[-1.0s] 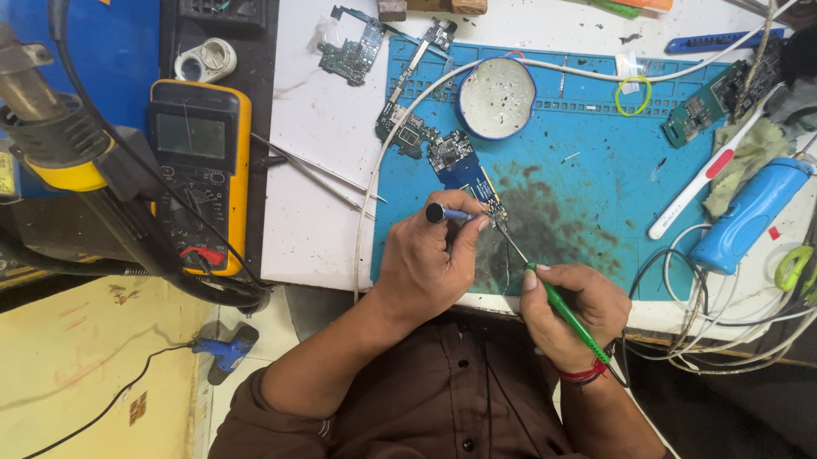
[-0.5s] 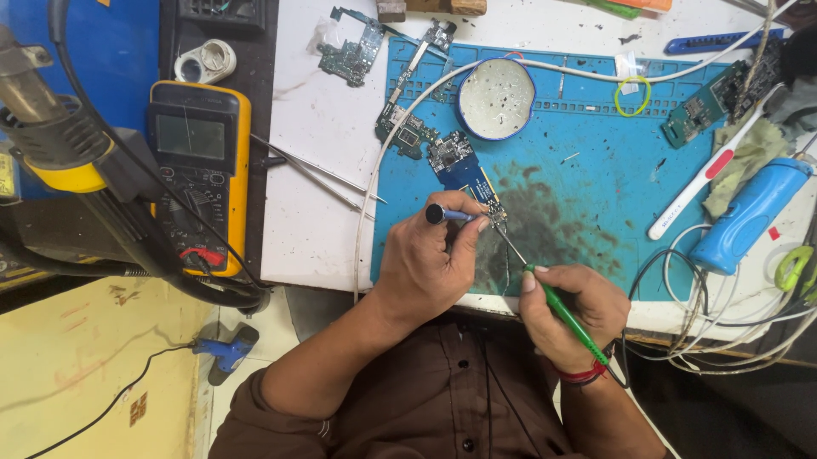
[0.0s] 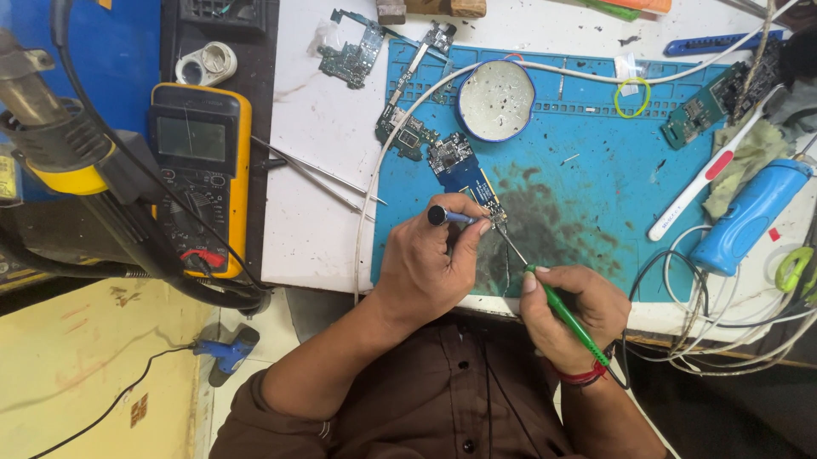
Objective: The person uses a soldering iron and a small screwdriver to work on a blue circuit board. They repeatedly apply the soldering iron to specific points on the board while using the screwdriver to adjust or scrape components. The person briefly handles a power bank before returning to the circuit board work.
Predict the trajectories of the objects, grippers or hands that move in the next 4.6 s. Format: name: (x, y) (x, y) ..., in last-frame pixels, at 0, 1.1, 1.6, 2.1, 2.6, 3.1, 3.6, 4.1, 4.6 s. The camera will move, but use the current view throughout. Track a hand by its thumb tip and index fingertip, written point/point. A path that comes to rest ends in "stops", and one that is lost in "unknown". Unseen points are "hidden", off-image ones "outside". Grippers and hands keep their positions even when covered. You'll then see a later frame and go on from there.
left hand: (485, 223)/(446, 180) (482, 224)/(463, 200) (480, 222)/(461, 196) (480, 221)/(463, 199) (479, 221)/(462, 200) (478, 222)/(443, 176) (480, 224)/(431, 187) (479, 223)/(456, 188) (480, 222)/(463, 198)

